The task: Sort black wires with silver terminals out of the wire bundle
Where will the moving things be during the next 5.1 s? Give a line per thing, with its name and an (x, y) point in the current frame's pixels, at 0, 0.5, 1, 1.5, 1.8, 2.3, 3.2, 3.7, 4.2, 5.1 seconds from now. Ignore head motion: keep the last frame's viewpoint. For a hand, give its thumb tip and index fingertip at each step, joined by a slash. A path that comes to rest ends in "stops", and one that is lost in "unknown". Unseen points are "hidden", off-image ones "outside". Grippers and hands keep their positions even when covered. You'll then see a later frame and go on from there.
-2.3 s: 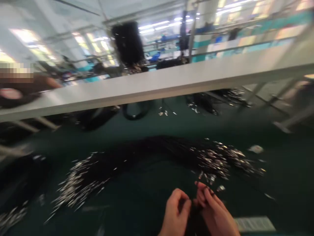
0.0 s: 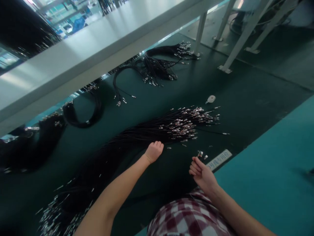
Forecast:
small bunch of black wires with silver terminals: (199, 161) (197, 161) (201, 165) (204, 168) (203, 167) (204, 166) (213, 163) (211, 162) (211, 159) (204, 158)
left hand: (164, 149)/(163, 148) (189, 161)/(193, 163) (186, 166)/(187, 162) (169, 164)/(171, 166) (166, 182)/(169, 181) (178, 192)/(174, 175) (155, 153)/(153, 151) (169, 169)/(170, 164) (186, 165)/(189, 164) (192, 164)/(193, 167)
right hand: (194, 157)/(193, 159) (193, 158)/(187, 155) (197, 161)/(192, 168) (205, 160)/(196, 156) (204, 156)/(196, 152) (200, 159)/(197, 164) (212, 152)/(215, 165) (208, 152)/(210, 163) (207, 154)/(202, 151) (199, 154)/(194, 155)

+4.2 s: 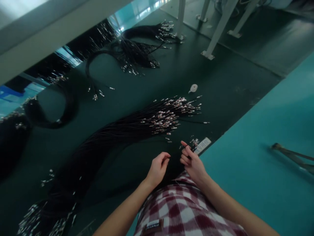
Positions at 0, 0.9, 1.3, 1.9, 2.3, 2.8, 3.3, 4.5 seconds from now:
small bunch of black wires with silver terminals: (190, 151) (184, 151) (184, 159) (182, 166) (182, 167) (184, 155) (181, 154) (180, 153)
left hand: (167, 159)/(170, 158) (173, 157)/(174, 159) (177, 164)/(179, 166) (173, 156)/(176, 157) (172, 153)/(173, 153) (172, 158)/(174, 157) (162, 166)/(165, 167) (164, 160)/(165, 162)
right hand: (185, 146)/(182, 143) (178, 148)/(175, 148) (184, 153)/(182, 162) (186, 151)/(186, 160) (185, 152)/(184, 160) (183, 149)/(179, 149) (178, 149)/(177, 153) (174, 149)/(171, 146)

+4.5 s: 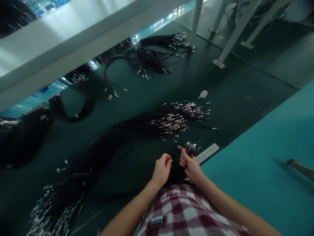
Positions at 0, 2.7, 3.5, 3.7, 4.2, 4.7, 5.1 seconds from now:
small bunch of black wires with silver terminals: (187, 155) hidden hidden hidden (150, 176) (152, 186) (152, 186)

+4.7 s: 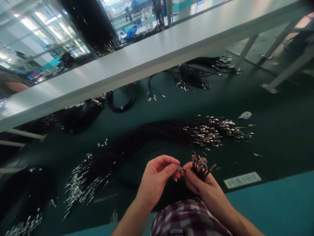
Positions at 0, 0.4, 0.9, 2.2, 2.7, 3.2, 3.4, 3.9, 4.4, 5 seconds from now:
left hand: (180, 165)/(179, 164) (180, 166)/(180, 164) (186, 170)/(185, 164) (187, 157)/(183, 156) (189, 159)/(188, 157) (192, 163)/(190, 156) (191, 165)/(190, 156) (193, 156)/(192, 158) (185, 159)/(184, 161) (180, 166)/(182, 163)
right hand: (186, 168)/(183, 172) (186, 169)/(184, 173) (188, 168)/(186, 175) (191, 168)/(187, 171) (192, 172)/(190, 175) (193, 171)/(189, 171) (193, 170)/(189, 170) (191, 172)/(185, 176) (189, 164)/(187, 176) (185, 169)/(182, 174)

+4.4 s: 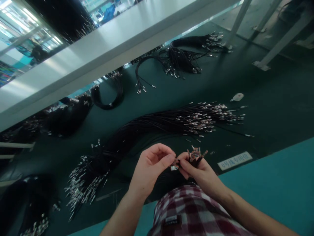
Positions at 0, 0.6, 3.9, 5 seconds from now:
small bunch of black wires with silver terminals: (193, 161) (192, 167) hidden hidden
left hand: (175, 155)/(174, 157) (170, 162)/(172, 159) (115, 146)/(114, 145) (99, 191)/(101, 197)
right hand: (180, 159)/(179, 169) (176, 164)/(174, 168) unknown

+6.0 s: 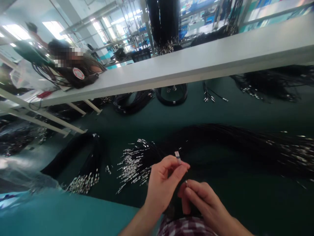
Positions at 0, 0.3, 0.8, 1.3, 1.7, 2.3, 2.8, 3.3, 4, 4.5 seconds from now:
single black wire with silver terminal: (184, 173) (184, 171) (181, 173) (179, 176) (179, 175) (180, 172) (157, 183) hidden hidden hidden
single black wire with silver terminal: hidden hidden hidden hidden hidden hidden hidden (165, 160) (183, 173) (192, 176)
left hand: (185, 165)/(188, 169) (187, 163)/(184, 164) (175, 159)/(178, 161) (175, 160)/(176, 160) (175, 162)/(173, 163) (170, 181)/(181, 170) (156, 178)/(159, 185) (144, 176)/(140, 174) (184, 157)/(186, 161) (189, 159)/(188, 165)
right hand: (183, 189)/(179, 202) (184, 186)/(181, 197) (181, 184)/(178, 175) (181, 182)/(180, 190) (180, 183)/(181, 185) (181, 181)/(183, 184) (168, 176)/(169, 179) (165, 165)/(167, 169) (185, 182)/(182, 181) (191, 173)/(185, 187)

